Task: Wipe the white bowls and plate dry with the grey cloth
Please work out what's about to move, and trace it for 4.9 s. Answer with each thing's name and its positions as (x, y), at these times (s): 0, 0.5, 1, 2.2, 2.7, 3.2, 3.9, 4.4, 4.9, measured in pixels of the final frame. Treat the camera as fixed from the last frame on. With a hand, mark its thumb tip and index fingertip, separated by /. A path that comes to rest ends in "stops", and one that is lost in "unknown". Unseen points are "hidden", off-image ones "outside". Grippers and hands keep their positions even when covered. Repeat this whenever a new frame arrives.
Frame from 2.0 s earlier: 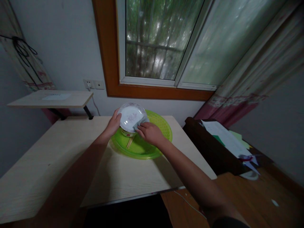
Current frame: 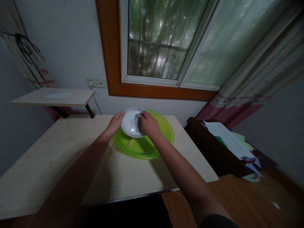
grey cloth: (140, 122) (126, 131) (129, 120) (141, 118) (141, 123) (127, 130) (136, 119) (128, 135) (126, 125)
right hand: (142, 120)/(140, 117) (129, 129)/(128, 128) (129, 129)/(125, 121) (140, 120)/(138, 116) (144, 122)/(142, 120) (132, 133)/(125, 128) (138, 122)/(139, 118) (129, 132)/(130, 131) (128, 129)/(124, 120)

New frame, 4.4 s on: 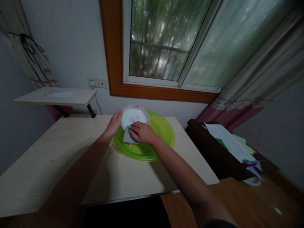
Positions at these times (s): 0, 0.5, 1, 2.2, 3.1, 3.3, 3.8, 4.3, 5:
grey cloth: (129, 136) (127, 126) (139, 118) (131, 121) (135, 130) (134, 133) (130, 119) (142, 116) (133, 133)
left hand: (122, 111)/(125, 112) (126, 112)/(129, 113) (125, 111)/(129, 111) (128, 113)/(131, 114) (122, 110)/(126, 112) (121, 110)/(125, 112) (127, 112)/(130, 114) (126, 111)/(129, 114) (123, 111)/(126, 113)
right hand: (130, 132)/(131, 131) (129, 129)/(126, 121) (140, 120)/(142, 116) (131, 126)/(130, 117) (136, 125)/(140, 127) (132, 128)/(134, 130) (129, 129)/(127, 121) (140, 119)/(140, 119) (133, 127)/(129, 129)

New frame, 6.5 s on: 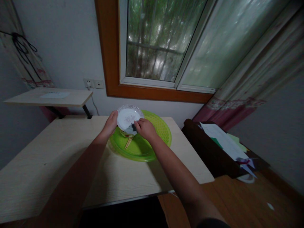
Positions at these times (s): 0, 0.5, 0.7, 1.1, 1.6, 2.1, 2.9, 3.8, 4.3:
white plate with floral rim: (130, 119) (131, 120) (133, 122) (133, 125) (132, 122) (133, 121) (132, 124) stops
grey cloth: (132, 129) (123, 128) (124, 125) (135, 116) (136, 129) (124, 134) (138, 115) (127, 120) (138, 123)
left hand: (117, 111)/(120, 112) (119, 112)/(122, 114) (121, 113)/(124, 114) (124, 114)/(127, 115) (120, 112)/(123, 112) (121, 112)/(123, 113) (122, 113)/(126, 113) stops
right hand: (134, 122)/(136, 127) (125, 131)/(120, 128) (125, 130)/(120, 124) (133, 121)/(133, 116) (138, 121)/(140, 124) (125, 133)/(123, 132) (135, 121)/(137, 117) (126, 130)/(123, 126) (137, 120)/(141, 122)

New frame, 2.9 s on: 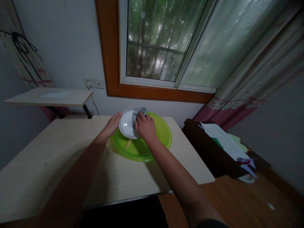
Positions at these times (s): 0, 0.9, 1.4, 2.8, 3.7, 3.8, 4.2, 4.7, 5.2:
grey cloth: (138, 115) (127, 119) (138, 123) (139, 123) (128, 121) (130, 120) (139, 115) (133, 135) (128, 120)
right hand: (135, 121)/(137, 116) (126, 130)/(123, 126) (137, 119)/(141, 122) (137, 119)/(141, 122) (126, 129)/(124, 121) (129, 127)/(128, 118) (137, 121)/(138, 116) (131, 127)/(134, 130) (127, 130)/(124, 122)

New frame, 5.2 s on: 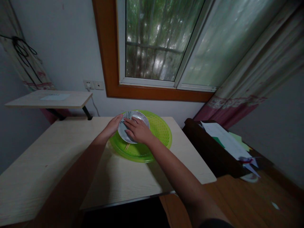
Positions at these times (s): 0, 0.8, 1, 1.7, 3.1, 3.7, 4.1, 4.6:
white plate with floral rim: (133, 127) (131, 120) (131, 121) (134, 120) (137, 119) (136, 119) (136, 121) (136, 124)
grey cloth: (127, 121) (150, 127) (147, 132) (150, 134) (151, 132) (151, 134) (152, 135) (154, 136)
left hand: (124, 115)/(127, 116) (118, 112)/(122, 113) (116, 112)/(121, 113) (124, 119)/(125, 115) (125, 119)/(126, 114) (124, 118)/(125, 114) (122, 119)/(125, 112) (126, 126)/(124, 118)
right hand: (126, 131)/(123, 123) (152, 113)/(151, 118) (148, 115)/(146, 120) (148, 117)/(147, 119) (150, 115)/(150, 118) (150, 117)/(148, 119) (148, 122)/(147, 125) unknown

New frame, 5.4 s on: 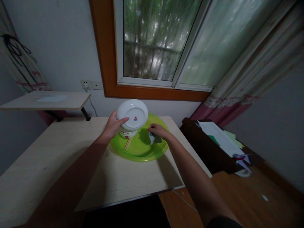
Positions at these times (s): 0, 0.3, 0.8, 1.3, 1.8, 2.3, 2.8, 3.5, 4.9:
white plate with floral rim: (133, 115) (133, 118) (133, 120) (138, 126) (134, 126) (132, 128) (131, 132) stops
grey cloth: (154, 138) (148, 137) (148, 137) (153, 121) (141, 119) (140, 121) (131, 120) (134, 124) (141, 129)
left hand: (129, 118)/(123, 113) (127, 115)/(126, 114) (122, 115)/(124, 115) (130, 120)/(130, 119) (129, 123)/(130, 120) (125, 124)/(126, 121) (128, 127)/(130, 125) stops
right hand: (148, 130)/(149, 131) (149, 143)/(146, 136) (151, 137)/(150, 130) (154, 115)/(154, 115) (141, 122)/(142, 113) (141, 122)/(139, 114) (133, 131)/(127, 122) (137, 132)/(130, 123) (142, 127)/(140, 123)

